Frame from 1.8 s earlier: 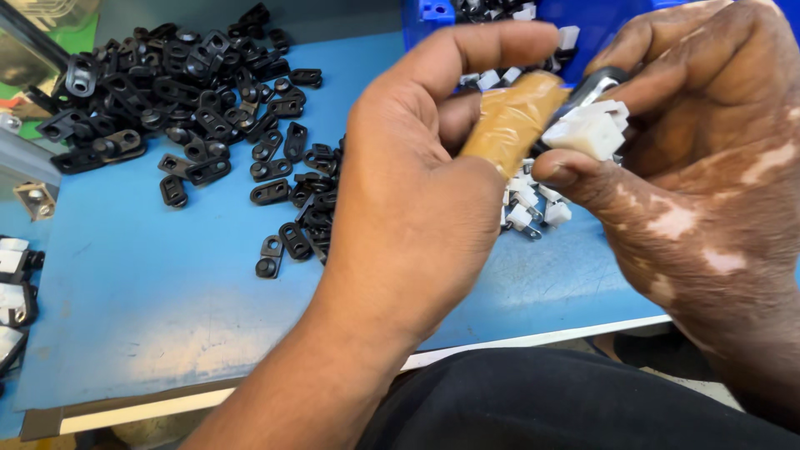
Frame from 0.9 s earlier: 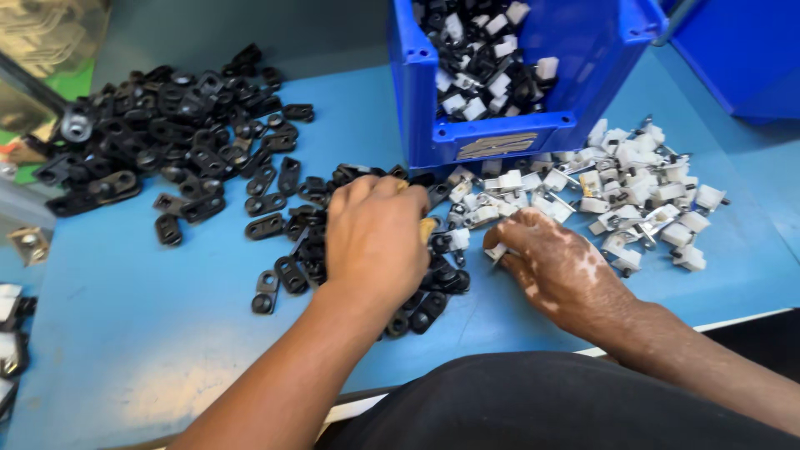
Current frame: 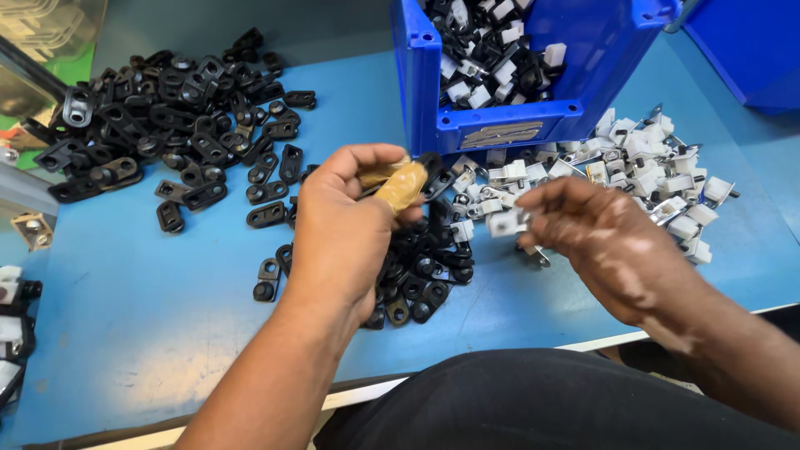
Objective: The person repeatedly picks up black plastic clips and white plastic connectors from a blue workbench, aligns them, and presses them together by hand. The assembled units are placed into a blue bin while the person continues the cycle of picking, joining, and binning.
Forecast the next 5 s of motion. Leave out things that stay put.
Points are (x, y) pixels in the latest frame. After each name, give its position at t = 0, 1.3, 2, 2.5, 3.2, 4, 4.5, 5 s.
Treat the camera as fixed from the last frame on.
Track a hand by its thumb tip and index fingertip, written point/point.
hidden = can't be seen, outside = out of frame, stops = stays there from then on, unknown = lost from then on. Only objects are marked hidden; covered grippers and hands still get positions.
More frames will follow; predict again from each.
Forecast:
black plastic clip: (431, 176) (484, 205) (518, 181) (525, 176) (538, 167) (570, 123) (589, 98) (601, 115)
white plastic connector: (506, 222) (521, 181) (550, 160) (552, 118) (579, 139) (638, 133) (669, 95) (578, 163)
left hand: (410, 182)/(406, 161) (459, 182)/(488, 199) (477, 151)/(517, 180) (540, 176)/(537, 137) (520, 135)/(524, 80) (538, 153)/(537, 101) (541, 110)/(538, 59) (558, 127)/(572, 54)
right hand: (537, 226)/(520, 216) (530, 203)/(522, 165) (570, 173)/(557, 146) (561, 140)/(547, 95) (561, 185)/(598, 101) (552, 132)/(570, 105) (633, 83)/(622, 77) (545, 193)/(622, 123)

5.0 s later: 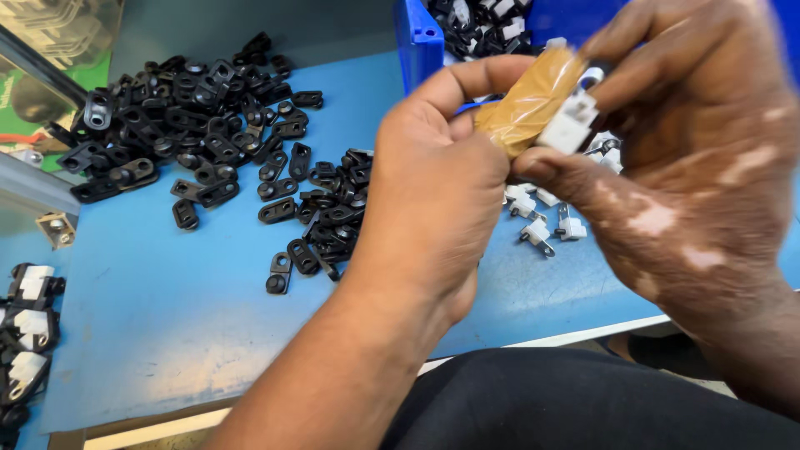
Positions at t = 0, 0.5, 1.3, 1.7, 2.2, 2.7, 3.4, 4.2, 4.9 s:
black plastic clip: (592, 75) (537, 121) hidden hidden hidden hidden hidden hidden hidden
white plastic connector: (569, 124) (559, 137) hidden hidden hidden hidden hidden hidden hidden
black plastic clip: hidden hidden hidden hidden hidden (516, 170) (508, 126) hidden hidden
white plastic connector: hidden hidden hidden (485, 185) (581, 158) (540, 150) (517, 66) (556, 52) (610, 47)
left hand: (550, 92)/(563, 17) (501, 129)/(523, 84) (436, 225)/(422, 205) (472, 265)/(453, 236) (493, 193)/(493, 174) (481, 140)/(512, 172) (499, 144)/(489, 60) (495, 119)/(490, 48) (514, 70)/(518, 14)
right hand: (535, 155)/(614, 81) (529, 186)/(590, 109) (464, 231)/(474, 206) (487, 203)/(487, 181) (575, 154)/(576, 131) (542, 161)/(547, 116) (519, 80)/(509, 57) (516, 97)/(538, 38) (546, 52)/(538, 33)

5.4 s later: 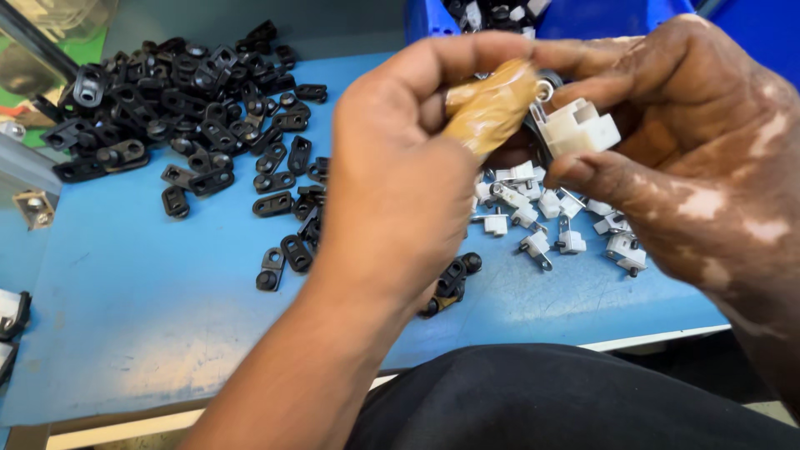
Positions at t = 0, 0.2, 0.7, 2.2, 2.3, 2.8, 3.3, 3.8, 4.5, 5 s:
black plastic clip: (545, 106) (587, 77) (568, 119) hidden hidden hidden hidden hidden hidden hidden
black plastic clip: hidden hidden hidden (390, 199) (400, 203) (440, 202) (518, 175) (525, 138) (537, 152) (516, 139)
white plastic connector: hidden hidden hidden (533, 207) (541, 196) (474, 170) (514, 131) (535, 88) (541, 97) (558, 85)
left hand: (530, 70)/(537, 32) (544, 101)/(551, 24) (521, 125)/(529, 77) (388, 198)/(371, 173) (388, 202)/(383, 180) (415, 180)/(448, 183) (485, 172)/(488, 129) (481, 137)/(498, 72) (494, 153)/(505, 90) (484, 134)/(489, 100)
right hand: (573, 160)/(601, 102) (547, 181)/(621, 84) (550, 191)/(623, 124) (542, 211)/(546, 197) (547, 200)/(556, 168) (480, 187)/(479, 153) (518, 141)/(504, 111) (542, 107)/(533, 72) (537, 115)/(534, 84) (535, 124)/(580, 49)

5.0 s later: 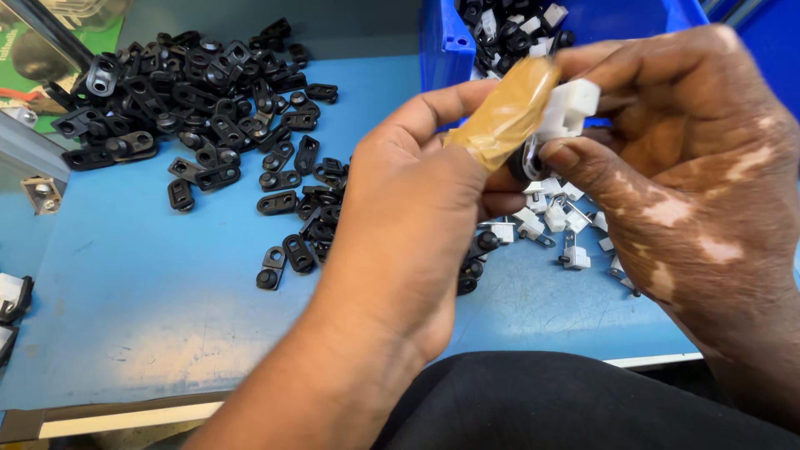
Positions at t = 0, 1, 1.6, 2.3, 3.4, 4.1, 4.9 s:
black plastic clip: (525, 156) (559, 104) (547, 106) (563, 129) hidden hidden hidden
white plastic connector: (569, 108) (653, 93) (609, 117) (577, 150) hidden hidden hidden
black plastic clip: (270, 267) (270, 267) (270, 267) (270, 267) hidden (297, 261) (356, 222)
white plastic connector: hidden hidden hidden hidden (518, 250) (504, 261) (428, 190)
left hand: (494, 149)/(500, 116) (505, 120)/(509, 82) (530, 86)/(538, 2) (535, 132)/(533, 80) (334, 284)/(340, 235) (310, 284)/(284, 250) (366, 181)/(383, 170)
right hand: (545, 143)/(592, 74) (605, 127)/(608, 113) (568, 127)/(579, 89) (540, 196)/(622, 136) (514, 270)/(520, 248) (504, 285)/(509, 261) (434, 208)/(425, 180)

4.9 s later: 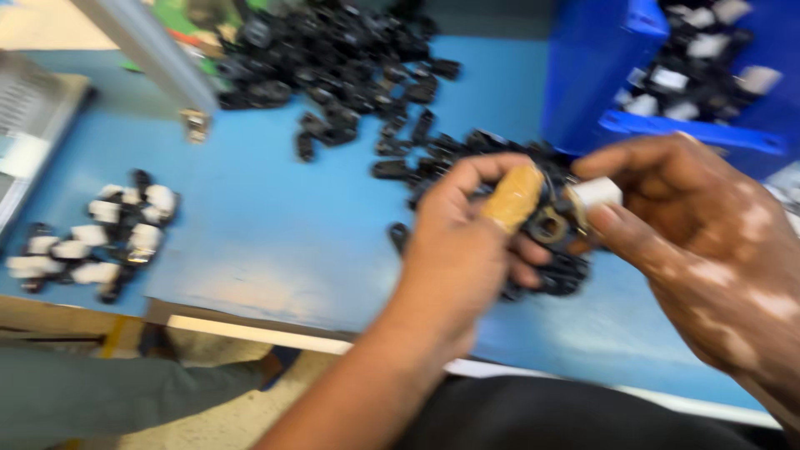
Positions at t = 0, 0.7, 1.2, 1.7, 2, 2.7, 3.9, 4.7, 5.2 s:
black plastic clip: (550, 210) (620, 170) outside outside hidden hidden hidden hidden hidden
white plastic connector: (595, 196) (679, 181) (770, 189) outside (782, 182) outside outside outside hidden
left hand: (535, 173)/(551, 167) (578, 207)/(601, 179) (672, 176)/(687, 171) (714, 174)/(737, 216) (750, 205)/(755, 172) (768, 164)/(774, 140) (767, 153)/(766, 67) (764, 170)/(777, 98) (443, 249)/(424, 224)
right hand: (599, 216)/(592, 185) (683, 188)/(675, 163) (767, 208)/outside outside (774, 206)/(772, 157) outside (770, 209)/(797, 159) (743, 265)/outside (742, 265)/(755, 220)

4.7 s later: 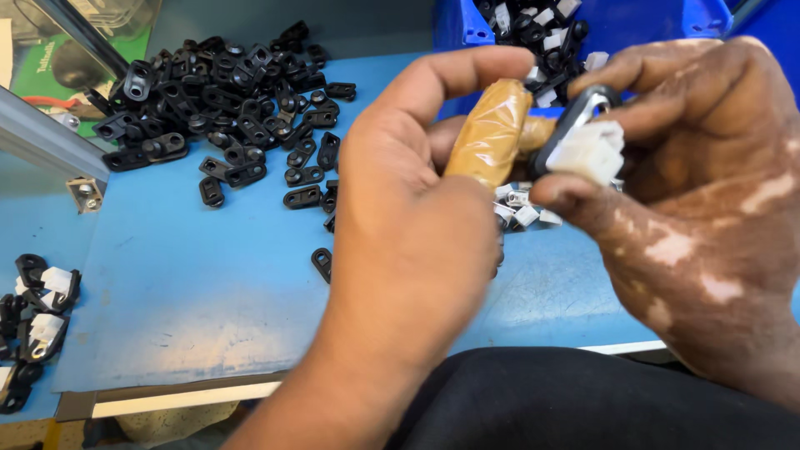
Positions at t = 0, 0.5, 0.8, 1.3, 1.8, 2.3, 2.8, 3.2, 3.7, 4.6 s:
black plastic clip: (322, 262) (322, 262) (338, 262) (488, 173) (558, 187) (556, 161) (589, 179) (566, 181) (621, 160) hidden
white plastic connector: hidden hidden (573, 230) (542, 170) (589, 151) (597, 137) (604, 115) (613, 124) (682, 131) (759, 97)
left hand: (544, 125)/(541, 60) (340, 261)/(315, 241) (328, 258)/(325, 244) (461, 194)/(463, 157) (516, 172)/(536, 165) (507, 153)/(551, 164) (580, 138)/(576, 105) (542, 154)/(533, 128) (575, 150)/(583, 118) (623, 105)/(616, 58)
right hand: (555, 211)/(637, 149) (583, 205)/(584, 164) (545, 240)/(555, 216) (540, 184)/(532, 159) (581, 200)/(589, 131) (606, 157)/(613, 110) (608, 137)/(607, 97) (575, 146)/(625, 68) (625, 145)/(710, 88) (690, 118)/(687, 107)

